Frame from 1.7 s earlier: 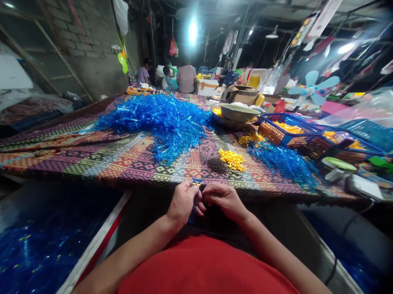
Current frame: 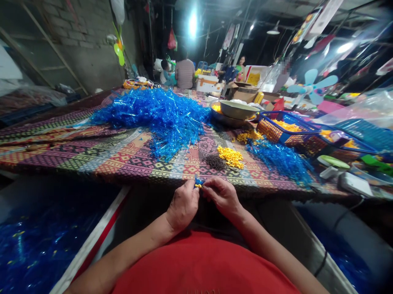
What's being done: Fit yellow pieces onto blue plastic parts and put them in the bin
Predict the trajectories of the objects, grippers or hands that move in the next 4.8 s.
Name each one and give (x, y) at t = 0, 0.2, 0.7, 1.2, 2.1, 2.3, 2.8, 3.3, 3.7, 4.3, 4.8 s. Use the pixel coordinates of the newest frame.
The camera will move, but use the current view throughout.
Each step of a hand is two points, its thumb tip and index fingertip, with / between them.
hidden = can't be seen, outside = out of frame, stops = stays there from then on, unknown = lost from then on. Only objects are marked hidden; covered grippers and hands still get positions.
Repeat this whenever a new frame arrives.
blue plastic strip with yellow pieces: (198, 184) (198, 183) (198, 184) (199, 186) (200, 186) (200, 187) (198, 188) (197, 186) (196, 180) (199, 181) (190, 178)
left hand: (196, 188)/(199, 190) (196, 189)/(198, 187) (196, 189)/(198, 189) (197, 191)/(200, 192) (199, 190)/(201, 196) (199, 191)/(200, 197) (198, 193)/(198, 199) (198, 194)/(199, 197) (196, 186)/(199, 187) (201, 186)/(203, 190) (191, 180)/(193, 184)
right hand: (203, 187)/(204, 190) (203, 187)/(205, 190) (203, 188)/(205, 191) (204, 188)/(204, 191) (204, 187)/(206, 189) (204, 187)/(206, 188) (207, 187)/(204, 187) (205, 188)/(199, 188) (204, 186)/(197, 186) (206, 187)/(199, 188) (194, 185)/(193, 190)

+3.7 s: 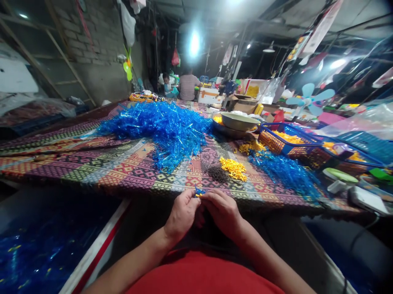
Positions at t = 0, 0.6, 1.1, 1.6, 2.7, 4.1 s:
blue plastic strip with yellow pieces: (199, 194) (202, 195) (193, 192) (175, 185) (164, 194) (187, 188)
translucent blue plastic strip: hidden hidden hidden hidden (191, 171) (198, 185)
right hand: (207, 201)/(200, 200) (209, 202)/(202, 203) (197, 199)/(196, 204) (180, 188)/(178, 190) (192, 173)/(189, 168) (197, 187)/(197, 182)

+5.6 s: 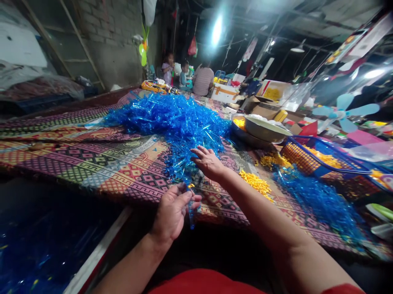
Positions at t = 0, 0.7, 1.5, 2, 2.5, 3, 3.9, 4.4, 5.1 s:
blue plastic strip with yellow pieces: (190, 198) (193, 206) (218, 220) (228, 223) (229, 223) (229, 218) (225, 215) (225, 218) (216, 201)
translucent blue plastic strip: hidden (218, 187) (234, 217) (239, 218) (236, 217) (234, 214) (229, 210) (230, 207) (215, 196)
left hand: (192, 191)/(189, 187) (196, 199)/(193, 195) (226, 231)/(224, 213) (236, 235)/(236, 218) (237, 238)/(236, 216) (236, 234)/(240, 216) (231, 231)/(236, 219) (223, 225)/(218, 199) (229, 216)/(224, 207)
right hand: (198, 163)/(191, 162) (212, 189)/(211, 192) (241, 229)/(227, 217) (242, 233)/(233, 216) (236, 232)/(234, 219) (235, 227)/(236, 217) (229, 223)/(233, 219) (225, 221)/(221, 219) (218, 237)/(220, 245)

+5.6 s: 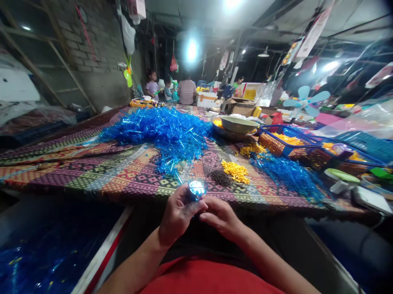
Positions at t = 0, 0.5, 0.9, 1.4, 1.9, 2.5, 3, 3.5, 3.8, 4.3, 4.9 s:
blue plastic strip with yellow pieces: (196, 190) (214, 195) (205, 197) (191, 188) (205, 197) (209, 197) (201, 204) (76, 205) hidden hidden hidden
translucent blue plastic strip: (196, 189) (214, 195) (205, 197) (191, 188) (205, 197) (209, 197) (201, 204) (76, 205) hidden hidden hidden
blue plastic strip with yellow pieces: (177, 177) (177, 177) (177, 177) (177, 177) (177, 177) (177, 177) (177, 177) (177, 177) (177, 177) (177, 177) (185, 181)
left hand: (204, 201)/(203, 194) (210, 210)/(214, 208) (205, 206)/(210, 202) (190, 186)/(187, 178) (209, 206)/(211, 204) (198, 202)/(203, 190) (195, 209)/(199, 201) (91, 216)/(84, 221) (70, 225)/(63, 227) (181, 181)/(179, 177) (188, 174)/(185, 177)
right hand: (203, 214)/(201, 208) (202, 199)/(206, 193) (203, 194)/(203, 192) (206, 199)/(205, 186) (206, 199)/(201, 190) (211, 203)/(208, 191) (213, 210)/(204, 187) (217, 190)/(213, 178) (204, 187)/(201, 181) (197, 182)/(194, 178) (248, 180)/(247, 180)

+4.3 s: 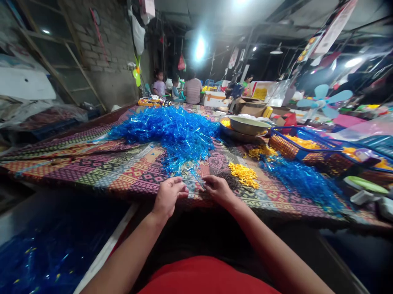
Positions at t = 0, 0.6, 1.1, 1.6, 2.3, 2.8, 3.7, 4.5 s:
blue plastic strip with yellow pieces: (190, 185) (192, 184) (192, 184) (190, 186) (189, 205) (190, 211) (189, 213) (201, 214)
left hand: (187, 183)/(185, 179) (194, 177)/(191, 179) (196, 177)/(192, 181) (196, 177)/(191, 180) (194, 195)/(194, 197) (194, 200)/(195, 204) (195, 202)/(195, 203) (207, 208)/(207, 206)
right hand: (204, 185)/(200, 181) (258, 185)/(256, 186) (245, 182)/(244, 186) (247, 181)/(246, 185) (216, 193)/(211, 195) (212, 190)/(211, 194) (213, 194)/(214, 200) (206, 200)/(205, 202)

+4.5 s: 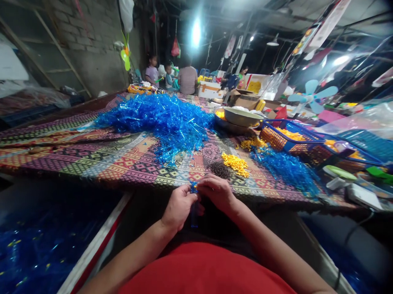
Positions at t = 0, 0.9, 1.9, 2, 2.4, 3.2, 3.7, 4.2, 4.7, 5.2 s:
blue plastic strip with yellow pieces: (194, 200) (187, 197) (192, 199) (194, 199) (191, 199) (190, 201) (194, 195) (199, 191) stops
left hand: (200, 195)/(200, 193) (193, 185)/(192, 195) (198, 191)/(198, 200) (199, 192)/(198, 200) (196, 192)/(195, 201) (194, 193)/(193, 203) (198, 189)/(198, 199) (201, 193)/(200, 200) (202, 195)/(201, 203) (205, 197)/(204, 204)
right hand: (199, 187)/(198, 189) (272, 173)/(270, 171) (265, 177)/(264, 173) (265, 178)/(264, 175) (235, 177)/(236, 182) (236, 179)/(236, 185) (213, 184)/(211, 185) (208, 193)/(206, 192) stops

